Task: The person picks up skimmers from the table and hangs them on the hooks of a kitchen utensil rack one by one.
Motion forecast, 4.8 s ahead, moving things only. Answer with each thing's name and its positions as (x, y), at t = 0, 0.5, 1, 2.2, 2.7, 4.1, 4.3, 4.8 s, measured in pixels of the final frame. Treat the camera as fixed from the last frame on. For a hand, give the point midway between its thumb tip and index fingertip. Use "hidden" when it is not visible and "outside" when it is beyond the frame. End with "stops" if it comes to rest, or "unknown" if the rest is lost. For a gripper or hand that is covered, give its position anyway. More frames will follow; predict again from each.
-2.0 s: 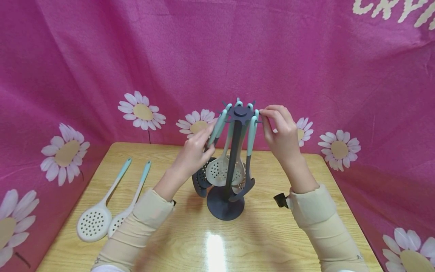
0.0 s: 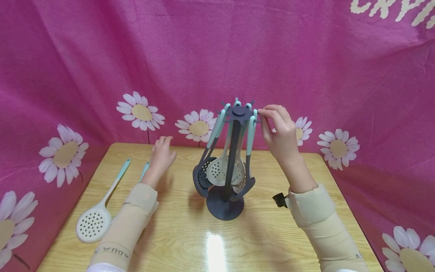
white skimmer with mint handle: (141, 182) (138, 189) (137, 192) (136, 193) (142, 188) (168, 156) (170, 155) hidden
left hand: (179, 144) (164, 161) (155, 176) (151, 178) (158, 174) (180, 136) (182, 134) (186, 134)

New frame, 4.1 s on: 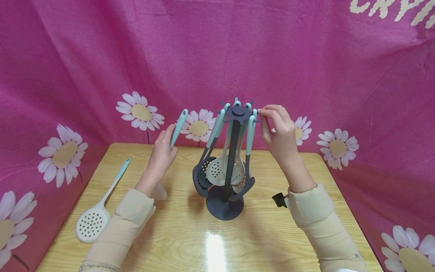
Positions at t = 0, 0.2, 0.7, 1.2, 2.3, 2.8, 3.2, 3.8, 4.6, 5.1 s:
white skimmer with mint handle: (167, 156) (169, 154) (175, 154) (185, 157) (200, 164) (206, 164) (209, 163) (213, 163) stops
left hand: (179, 136) (182, 133) (186, 134) (196, 138) (212, 148) (217, 148) (218, 148) (220, 149) (220, 150) (202, 145)

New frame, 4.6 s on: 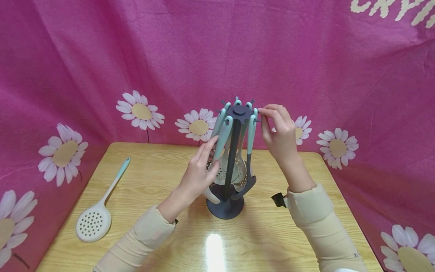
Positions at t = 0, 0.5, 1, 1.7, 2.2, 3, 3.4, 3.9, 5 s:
large white skimmer with mint handle: (101, 202) (101, 202) (101, 202) (101, 202) (102, 201) (103, 200) (104, 201) (108, 201) (140, 167)
left hand: (221, 149) (203, 144) (173, 144) (140, 159) (133, 174) (130, 180) (128, 179) (131, 179) (151, 146)

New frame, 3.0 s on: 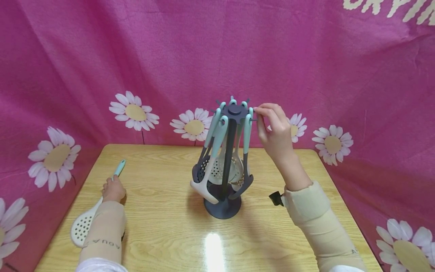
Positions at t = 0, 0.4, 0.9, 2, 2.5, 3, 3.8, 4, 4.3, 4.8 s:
large white skimmer with mint handle: (98, 205) (99, 205) (102, 206) (135, 170) (152, 159) (171, 159) (209, 172) (218, 173) (225, 175) (228, 176)
left hand: (126, 182) (124, 181) (126, 181) (146, 148) (163, 138) (181, 142) (216, 156) (224, 160) (230, 163) (233, 163)

